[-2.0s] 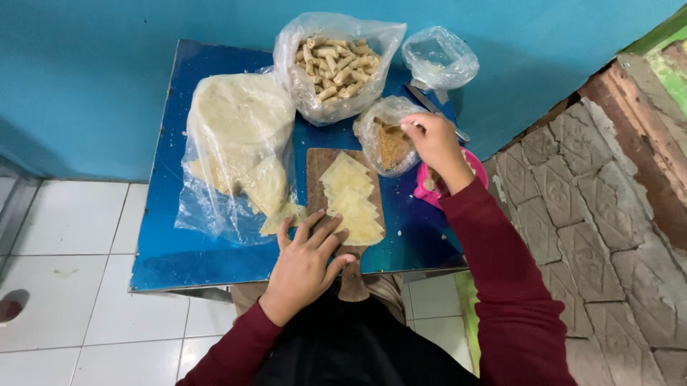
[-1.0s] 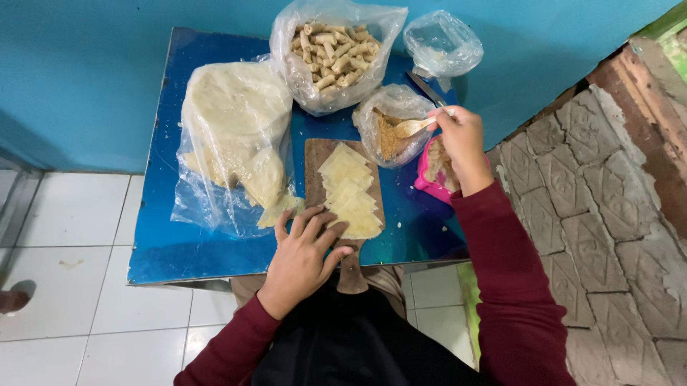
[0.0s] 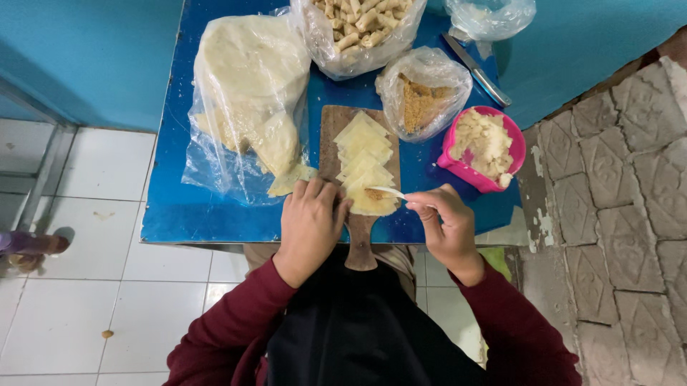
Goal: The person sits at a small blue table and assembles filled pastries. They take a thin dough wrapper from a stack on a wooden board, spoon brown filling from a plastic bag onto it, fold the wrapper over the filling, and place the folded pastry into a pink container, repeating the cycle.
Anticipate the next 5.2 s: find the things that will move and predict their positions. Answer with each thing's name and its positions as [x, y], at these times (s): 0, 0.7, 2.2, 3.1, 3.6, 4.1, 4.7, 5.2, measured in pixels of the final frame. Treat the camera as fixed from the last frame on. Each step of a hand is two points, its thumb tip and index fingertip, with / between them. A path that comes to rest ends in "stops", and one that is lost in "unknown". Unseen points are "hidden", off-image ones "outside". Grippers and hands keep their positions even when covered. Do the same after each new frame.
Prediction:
small white plastic spoon: [386, 192] [438, 108] [432, 106] stops
left hand: [348, 203]/[339, 197] [364, 203]/[359, 197] [360, 214]/[370, 199] [365, 198]/[365, 197] [371, 197]/[365, 192] [360, 201]/[368, 193] [360, 185]/[362, 180] [362, 195]/[365, 186]
right hand: [416, 201]/[411, 196] [430, 121]/[442, 89] [384, 205]/[392, 177] [378, 205]/[382, 198] [380, 198]/[385, 201] [382, 198]/[378, 194] [378, 192]/[382, 188] [375, 193]/[378, 189]

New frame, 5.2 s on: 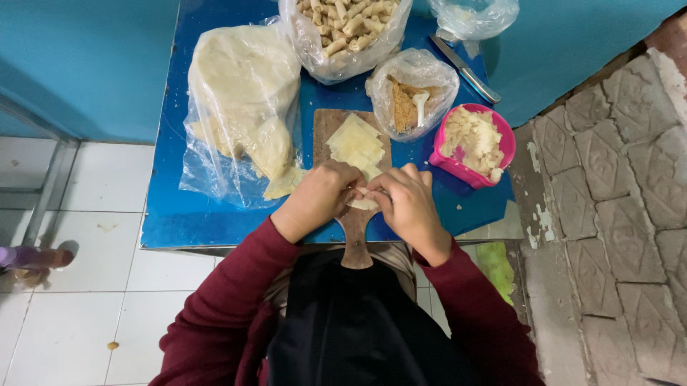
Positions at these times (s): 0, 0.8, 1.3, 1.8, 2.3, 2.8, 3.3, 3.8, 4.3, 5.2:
small white plastic spoon: [420, 106] [420, 106] [420, 106] [420, 106] [420, 106] [421, 103] [437, 84] [443, 88] [439, 91] [399, 166]
thin pale dough wrapper: [361, 191] [365, 175] [365, 163] [387, 165] hidden hidden hidden hidden hidden hidden
left hand: [357, 194]/[359, 185] [355, 183]/[359, 174] [355, 188]/[357, 161] [374, 162]/[378, 152] [346, 137]/[355, 110] [348, 197]/[340, 186] [349, 198]/[338, 183] [349, 196]/[338, 185] [348, 196]/[339, 185] [348, 197]/[339, 192]
right hand: [369, 192]/[371, 189] [373, 181]/[367, 174] [387, 163]/[384, 146] [420, 182]/[419, 160] [456, 182]/[473, 160] [417, 125]/[411, 117] [443, 70]/[441, 71] [467, 69]/[457, 73] [467, 71]/[456, 75] [435, 149]/[422, 154]

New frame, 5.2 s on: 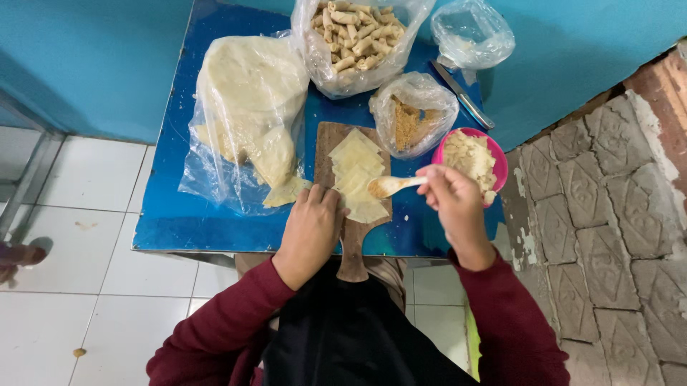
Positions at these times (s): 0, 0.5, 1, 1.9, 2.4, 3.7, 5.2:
small white plastic spoon: [397, 184] [374, 219] [415, 128] stops
thin pale dough wrapper: [365, 207] [365, 207] [365, 207] [367, 208] [366, 205] [365, 201] [365, 189]
left hand: [345, 211]/[337, 206] [343, 209]/[337, 205] [335, 209]/[331, 206] [354, 211]/[354, 198] [352, 217]/[366, 199] [359, 207]/[356, 199] [356, 191]/[360, 187]
right hand: [432, 170]/[419, 174] [390, 249]/[385, 238] [418, 151]/[420, 121] [375, 212]/[384, 203] [372, 211]/[381, 196] [368, 200]/[371, 194] [373, 191]/[370, 188]

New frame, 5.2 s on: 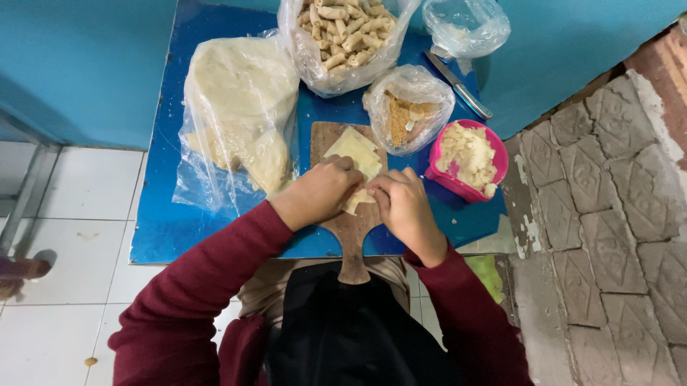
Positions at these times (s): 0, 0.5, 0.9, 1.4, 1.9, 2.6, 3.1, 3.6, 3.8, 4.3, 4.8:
small white plastic spoon: [411, 123] [411, 123] [411, 123] [411, 123] [411, 123] [412, 107] [420, 106] [425, 109] [422, 108] [436, 105] [431, 111]
thin pale dough wrapper: [364, 189] [367, 191] [360, 182] [376, 170] hidden hidden hidden hidden hidden hidden hidden
clear plastic bag of rolled pastries: [345, 36] [345, 36] [345, 36] [345, 36] [345, 36] [345, 36] outside [348, 28] stops
left hand: [354, 191]/[358, 186] [356, 192]/[355, 186] [352, 179]/[348, 175] [346, 186]/[342, 172] [346, 186]/[340, 170] [330, 122]/[326, 99] outside [336, 79]/[338, 77] [344, 104]/[346, 79] [341, 195]/[329, 188] [346, 199]/[330, 192]
right hand: [372, 190]/[369, 187] [367, 197]/[370, 188] [370, 186]/[365, 182] [373, 172]/[373, 161] [385, 44]/[384, 24] [413, 101]/[413, 97] [424, 109]/[423, 105] [430, 93]/[433, 94] [428, 94]/[426, 97] [448, 94]/[443, 96] [445, 96]/[437, 99]

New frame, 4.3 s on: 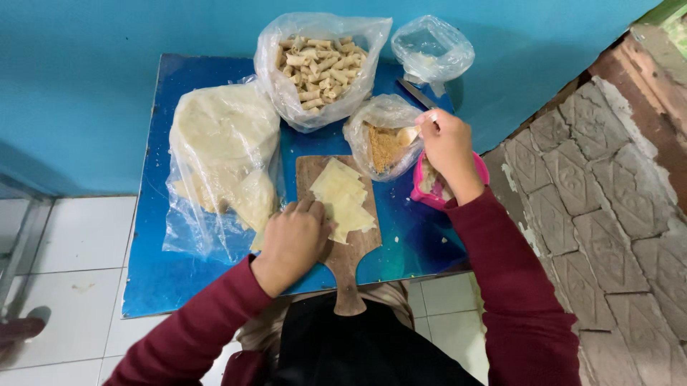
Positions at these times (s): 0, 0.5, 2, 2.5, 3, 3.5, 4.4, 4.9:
small white plastic spoon: [413, 131] [410, 135] [379, 201] [364, 221] [401, 150] [388, 154] stops
left hand: [331, 226]/[318, 220] [336, 230]/[319, 224] [334, 232]/[324, 226] [335, 235]/[333, 220] [346, 228]/[348, 210] [348, 229]/[348, 210] [347, 234]/[352, 220] [345, 237]/[350, 225]
right hand: [423, 119]/[419, 121] [422, 120]/[415, 124] [408, 190]/[398, 192] [390, 229]/[378, 225] [397, 164]/[398, 145] [366, 226]/[371, 216] [369, 216]/[368, 202] [381, 223]/[367, 213]

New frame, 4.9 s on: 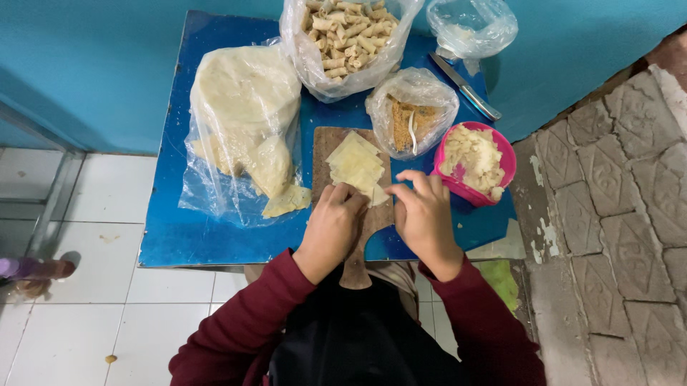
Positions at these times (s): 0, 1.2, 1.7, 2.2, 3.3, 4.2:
thin pale dough wrapper: [372, 195] [365, 195] [365, 190] [368, 190] [363, 182] [360, 169]
left hand: [359, 212]/[366, 200] [357, 192]/[357, 187] [359, 203]/[354, 192] [359, 204]/[358, 189] [351, 192]/[352, 184] [352, 191]/[346, 167]
right hand: [398, 200]/[385, 189] [371, 194]/[375, 191] [374, 195]/[369, 189] [371, 199]/[372, 183] [367, 185]/[367, 184] [366, 170]/[367, 163]

